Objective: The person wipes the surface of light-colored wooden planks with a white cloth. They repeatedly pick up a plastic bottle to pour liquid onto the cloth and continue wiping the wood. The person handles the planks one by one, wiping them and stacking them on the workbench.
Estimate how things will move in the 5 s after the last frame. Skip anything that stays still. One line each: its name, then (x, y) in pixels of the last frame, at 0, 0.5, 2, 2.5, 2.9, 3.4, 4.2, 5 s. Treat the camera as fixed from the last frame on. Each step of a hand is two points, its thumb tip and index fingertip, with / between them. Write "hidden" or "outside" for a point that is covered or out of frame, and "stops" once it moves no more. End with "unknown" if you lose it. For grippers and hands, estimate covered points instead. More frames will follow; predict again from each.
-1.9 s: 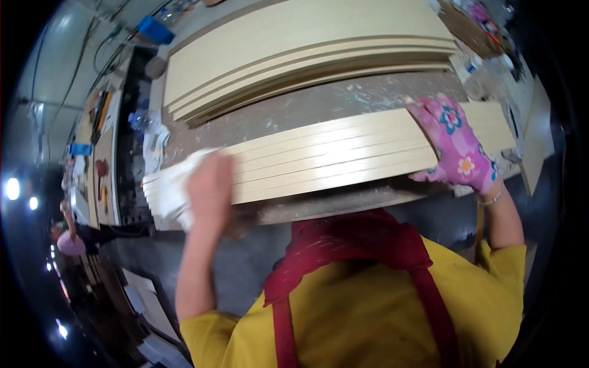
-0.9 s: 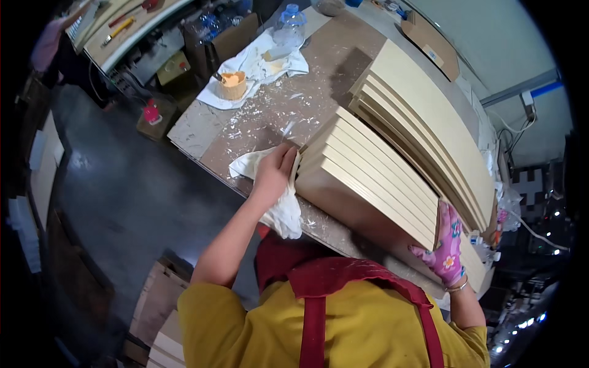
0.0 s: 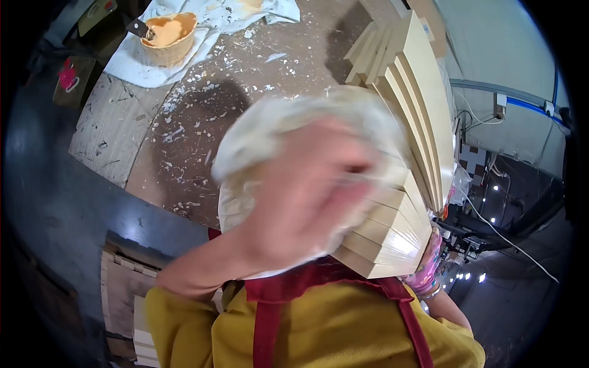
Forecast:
white cloth: (290, 147) (274, 208) (165, 221) (505, 158) (400, 149) (372, 168) stops
bundle of light wooden planks: (391, 225) (385, 228) (374, 237) (414, 251) (406, 245) (406, 250) (398, 245) (367, 220)
left hand: (359, 175)/(354, 159) (370, 139)/(354, 147) (132, 241)/(112, 187) (533, 182)/(536, 166) (425, 161)/(426, 141) (406, 191)/(424, 157) (367, 264)/(420, 199) (339, 250)/(405, 194)
right hand: (395, 275)/(430, 230) (392, 263)/(427, 229) (382, 270)/(416, 222) (376, 259)/(421, 220) (377, 260)/(415, 220) (384, 277)/(406, 233) (379, 270)/(417, 223) (432, 236)/(436, 235)

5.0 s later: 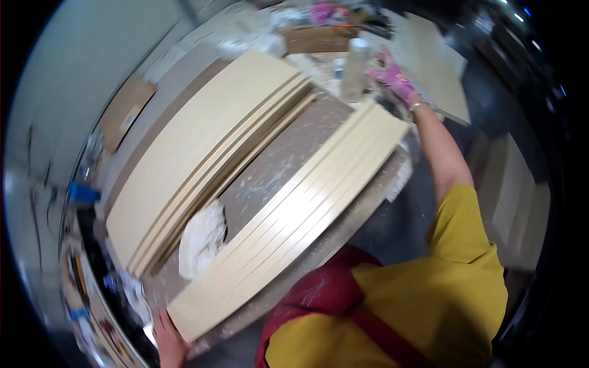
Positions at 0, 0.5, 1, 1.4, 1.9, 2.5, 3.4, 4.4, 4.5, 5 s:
bundle of light wooden planks: (293, 219) (270, 254) (230, 281) (211, 300) (204, 306) (209, 305) (202, 307) (226, 294) stops
clear plastic bottle with white cap: (353, 72) (348, 73) (202, 197) (187, 203) (185, 208) (182, 215) (189, 212) (212, 187) (219, 185) (234, 192)
left hand: (196, 336)/(163, 305) (197, 332)/(169, 305) (201, 330)/(169, 303) (209, 329)/(173, 304) (207, 331)/(177, 305) stops
right hand: (371, 68)/(378, 48) (341, 52)/(339, 37) (212, 221)/(202, 214) (210, 230)/(204, 221) unknown

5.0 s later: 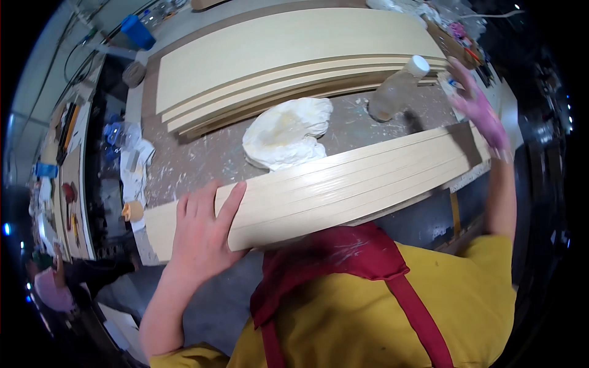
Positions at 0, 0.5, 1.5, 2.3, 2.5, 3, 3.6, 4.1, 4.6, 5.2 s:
white cloth: (287, 133) (287, 133) (292, 138) (232, 277) (218, 250) (225, 259) (240, 268) (245, 262) (240, 283) (231, 284)
bundle of light wooden planks: (331, 193) (341, 209) (350, 226) (284, 247) (293, 243) (296, 242) (307, 251) (291, 247) (287, 240) (285, 241)
left hand: (242, 239)/(242, 183) (263, 265)/(265, 213) (278, 135)/(265, 124) (229, 256)/(234, 249) (230, 259)/(235, 253) (234, 261)/(243, 261) (250, 297)/(249, 301) (263, 274)/(259, 268) (250, 305)/(241, 295) (245, 288)/(242, 291)
right hand: (446, 115)/(446, 66) (428, 197)/(415, 152) (364, 240)/(316, 223) (342, 262)/(283, 244) (342, 264)/(285, 243) (347, 264)/(284, 244) (348, 263)/(281, 251) (342, 267)/(277, 250) (342, 257)/(277, 243) (339, 257)/(274, 245)

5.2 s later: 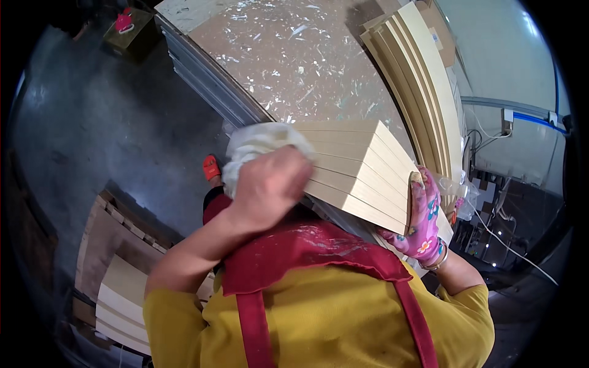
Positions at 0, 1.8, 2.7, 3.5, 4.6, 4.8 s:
white cloth: (260, 152) (296, 151) (278, 188) (259, 169) (274, 162) (249, 175)
bundle of light wooden planks: (375, 177) (379, 177) (377, 175) (378, 173) stops
left hand: (319, 176)/(305, 174) (331, 173)/(317, 171) (328, 183)/(316, 172) (292, 154)/(287, 156) (300, 170)/(295, 172) (269, 151)/(271, 160)

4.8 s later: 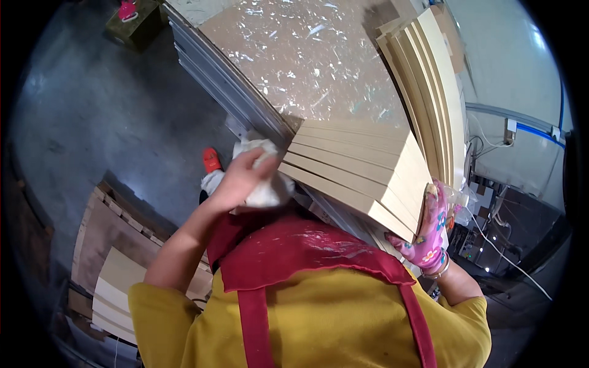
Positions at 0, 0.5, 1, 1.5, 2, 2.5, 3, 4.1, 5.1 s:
white cloth: (260, 179) (254, 178) (257, 173) (265, 134) (267, 173) (264, 178) (264, 174) (236, 131) (265, 189)
bundle of light wooden planks: (391, 180) (389, 185) (389, 185) (388, 184) (381, 208) (377, 213) (379, 209) stops
left hand: (281, 155)/(282, 164) (288, 144)/(287, 156) (292, 143)/(293, 152) (301, 132)/(297, 130) (273, 150)/(277, 150) (283, 166)/(285, 163) (278, 158)/(279, 153) (283, 140)/(284, 139) (287, 188)/(285, 173)
right hand: (388, 238)/(429, 188) (387, 239)/(430, 187) (390, 240)/(426, 190) (388, 239)/(429, 188) (388, 244)/(420, 207) (388, 244)/(420, 208) (390, 242)/(422, 208) (390, 245)/(424, 200) (390, 243)/(424, 201)

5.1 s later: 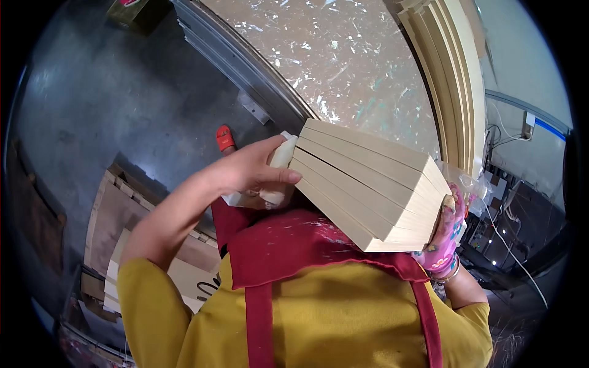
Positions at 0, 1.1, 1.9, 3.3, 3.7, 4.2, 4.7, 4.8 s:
white cloth: (272, 175) (275, 153) (398, 62) (378, 68) stops
bundle of light wooden planks: (398, 198) (395, 198) (432, 225) (421, 222) (426, 219) stops
clear plastic bottle with white cap: (461, 180) (461, 180) (461, 180) (515, 121) (367, 3) (405, 1) (419, 13) (421, 10)
left hand: (297, 174)/(296, 156) (299, 154)/(298, 140) (394, 39)/(387, 19) (511, 114)/(503, 82) (332, 7)/(382, 9) outside/(401, 13) (402, 8)/(412, 25) (402, 7)/(410, 22)
right hand: (404, 238)/(446, 199) (403, 242)/(444, 198) (383, 234)/(418, 195) (401, 222)/(411, 192) (388, 224)/(412, 192) (405, 217)/(425, 191) stops

